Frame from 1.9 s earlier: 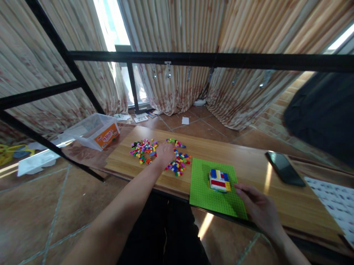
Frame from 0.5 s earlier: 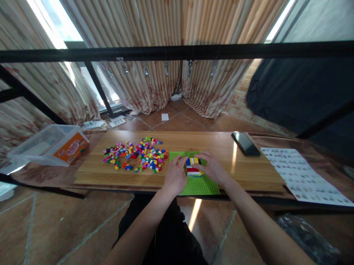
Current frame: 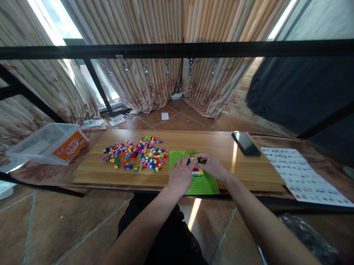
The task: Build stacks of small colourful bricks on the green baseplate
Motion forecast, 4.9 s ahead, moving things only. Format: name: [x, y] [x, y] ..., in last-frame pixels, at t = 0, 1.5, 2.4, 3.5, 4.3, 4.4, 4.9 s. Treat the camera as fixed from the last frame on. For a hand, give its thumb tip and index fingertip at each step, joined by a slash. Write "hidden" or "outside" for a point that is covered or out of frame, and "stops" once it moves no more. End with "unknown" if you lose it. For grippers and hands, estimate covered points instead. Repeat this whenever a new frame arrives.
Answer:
small red brick: hidden hidden hidden [203, 178] [200, 161] stops
light blue brick: hidden hidden hidden [191, 184] [181, 187] stops
left hand: [187, 174]/[196, 161] [125, 159]/[127, 158] [133, 157]/[134, 154] [196, 188]/[194, 187] [185, 189]/[183, 189] stops
right hand: [193, 165]/[192, 160] [208, 171]/[207, 166] [205, 177]/[205, 174] [204, 183]/[203, 175] [201, 165]/[198, 161] stops

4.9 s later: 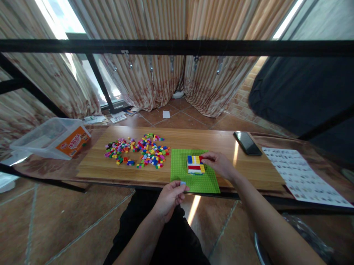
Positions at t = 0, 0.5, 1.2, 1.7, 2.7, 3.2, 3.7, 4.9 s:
light blue brick: [183, 184] [181, 186] [139, 190] [140, 175] [148, 167] stops
magenta brick: hidden hidden hidden hidden hidden [166, 159] [165, 166] [163, 167]
left hand: [187, 185]/[185, 186] [185, 188]/[183, 188] [145, 192]/[142, 190] [142, 177]/[142, 173] [147, 171]/[148, 165] [147, 172]/[148, 166] [147, 172]/[150, 166] [122, 167]/[122, 158]
right hand: [202, 160]/[199, 160] [202, 161]/[199, 160] [169, 181]/[165, 181] [165, 162]/[164, 162] [161, 156]/[162, 159] [167, 160]/[166, 161] [163, 167]/[162, 166] [162, 168]/[160, 165]

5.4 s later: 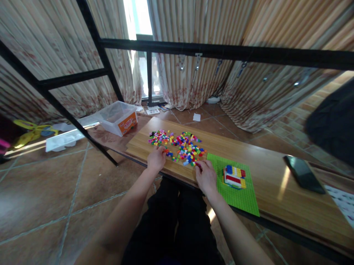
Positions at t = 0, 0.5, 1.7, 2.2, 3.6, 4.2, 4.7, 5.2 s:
small orange brick: [164, 151] [172, 160] [244, 178] stops
left hand: [165, 153]/[166, 151] [173, 161]/[172, 162] [242, 196]/[243, 182] [246, 199]/[245, 183] [163, 166]/[164, 162] [166, 153]/[167, 150] [189, 149]/[188, 147] [187, 146]/[187, 144]
right hand: [198, 167]/[195, 163] [199, 165]/[197, 161] [248, 181]/[243, 174] [249, 175]/[243, 176] [261, 198]/[259, 196] [257, 195]/[256, 194] [258, 193]/[256, 193] [262, 193]/[260, 193]

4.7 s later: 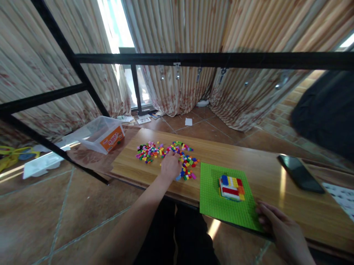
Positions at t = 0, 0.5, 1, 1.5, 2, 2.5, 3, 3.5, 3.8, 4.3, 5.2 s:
multicoloured brick cluster: hidden [173, 157] [201, 194] [201, 228] outside outside outside outside outside [190, 264] outside
left hand: [180, 161]/[179, 159] [177, 159]/[177, 157] [196, 197]/[200, 188] [204, 238]/[205, 221] outside outside outside outside outside outside/[196, 264] outside
right hand: [259, 206]/[257, 204] [264, 205]/[261, 204] [209, 197]/[207, 186] [209, 242]/[209, 221] outside outside outside outside outside outside/[215, 259] outside

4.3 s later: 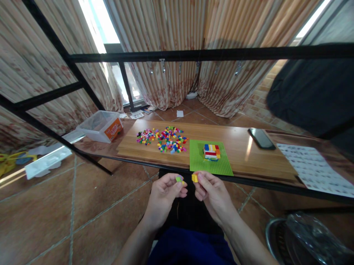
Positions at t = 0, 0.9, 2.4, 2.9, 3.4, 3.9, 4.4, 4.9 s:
multicoloured brick cluster: [179, 180] [183, 193] [168, 178] hidden hidden hidden hidden hidden
left hand: [185, 184]/[183, 181] [185, 181]/[189, 190] [168, 172]/[172, 175] [160, 143]/[160, 145] [163, 139]/[165, 137] [159, 137]/[163, 136] [151, 147]/[154, 145] [155, 152]/[158, 149]
right hand: [197, 175]/[194, 177] [186, 190]/[184, 185] [187, 167]/[183, 169] [182, 139]/[182, 141] [179, 135]/[179, 139] [182, 136]/[180, 138] [181, 136]/[179, 139] [161, 133]/[159, 134]

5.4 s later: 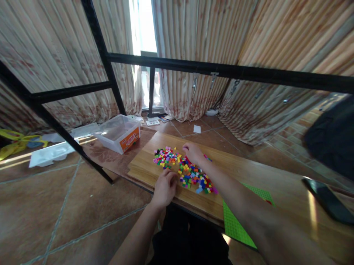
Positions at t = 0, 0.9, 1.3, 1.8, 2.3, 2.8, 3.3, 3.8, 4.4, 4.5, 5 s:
light blue brick: [199, 191] [199, 191] [199, 191] [199, 191] [199, 191] [199, 191] [199, 191] [199, 191] [200, 188] [201, 188] [255, 206]
small lilac brick: [185, 148] [278, 221] [274, 218] stops
left hand: [174, 182]/[179, 177] [177, 182]/[177, 176] [178, 181]/[177, 175] [178, 181]/[177, 176] [177, 181]/[176, 175] [177, 180]/[176, 175] [177, 185]/[178, 178] [185, 186]/[185, 179] [199, 190]/[201, 187] [203, 191]/[205, 188] [256, 210]/[255, 202]
right hand: [184, 149]/[181, 150] [288, 222]/[281, 223] [284, 219]/[278, 218] [285, 218]/[278, 218] [279, 215]/[273, 214] [281, 216]/[276, 215] [308, 230]/[298, 227] [303, 224]/[296, 220] [303, 219]/[298, 218] [304, 219]/[298, 218] [307, 219]/[299, 217]

